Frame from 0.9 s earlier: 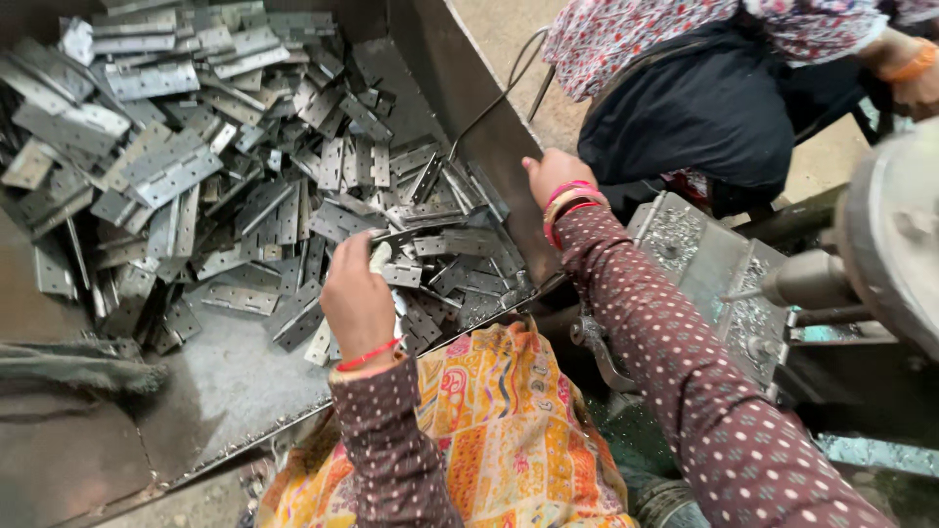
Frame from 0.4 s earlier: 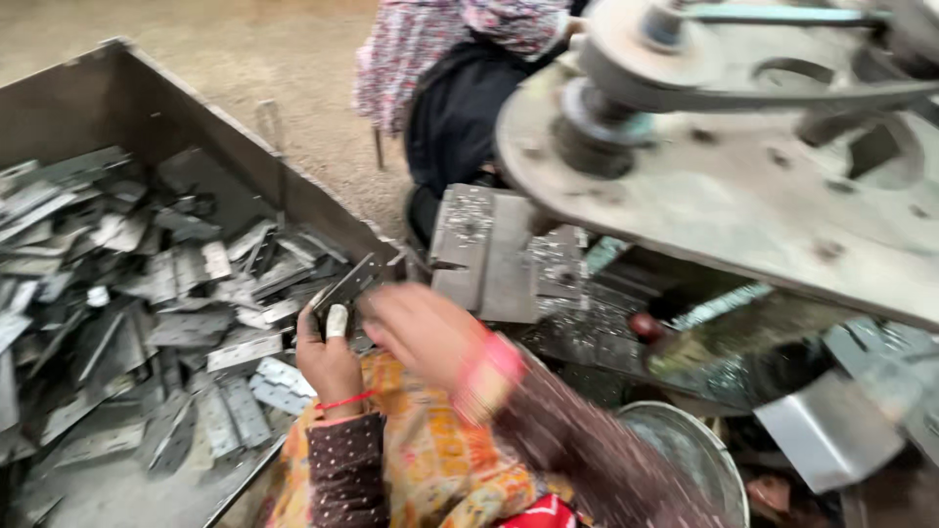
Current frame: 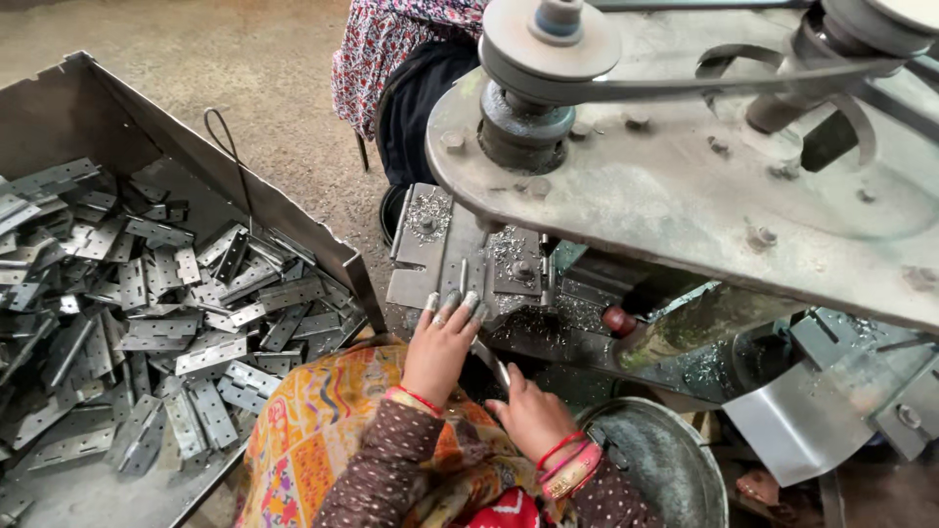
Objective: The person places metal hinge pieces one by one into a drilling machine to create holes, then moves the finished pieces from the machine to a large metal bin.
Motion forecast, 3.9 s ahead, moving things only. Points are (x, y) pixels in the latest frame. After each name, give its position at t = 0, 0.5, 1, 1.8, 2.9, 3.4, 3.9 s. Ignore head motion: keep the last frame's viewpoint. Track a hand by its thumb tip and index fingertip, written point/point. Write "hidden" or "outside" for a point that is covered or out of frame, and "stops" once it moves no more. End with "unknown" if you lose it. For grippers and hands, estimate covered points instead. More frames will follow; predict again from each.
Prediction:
metal hinge piece: (462, 280) (464, 264) (467, 262) (467, 253) (464, 238) (471, 317) (443, 278)
curved metal drill lever: (493, 364) (491, 363) (498, 369) (489, 393) (491, 391) (494, 378) (495, 378)
left hand: (468, 331)/(475, 305) (461, 293)/(456, 276) (463, 290)/(457, 270) (465, 280)/(459, 260) (462, 265)/(462, 258) (464, 336)/(460, 319) (466, 308)/(463, 291)
right hand: (490, 407)/(515, 362) (494, 397)/(515, 384) (502, 406)/(520, 398) (488, 424)/(507, 412) (490, 425)/(508, 412) (497, 414)/(518, 407) (496, 414)/(517, 406)

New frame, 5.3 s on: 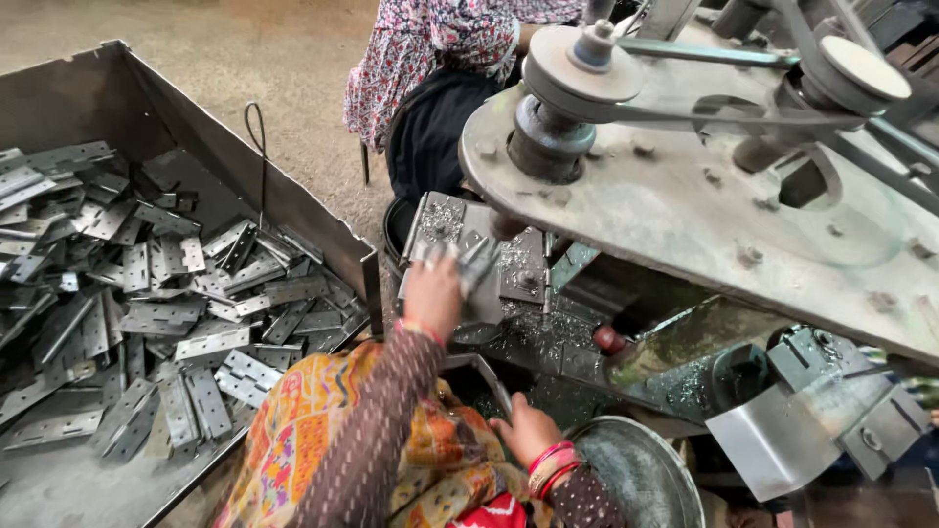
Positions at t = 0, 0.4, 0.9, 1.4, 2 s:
metal hinge piece: (472, 264) (478, 254) (479, 251) (478, 239) (437, 262)

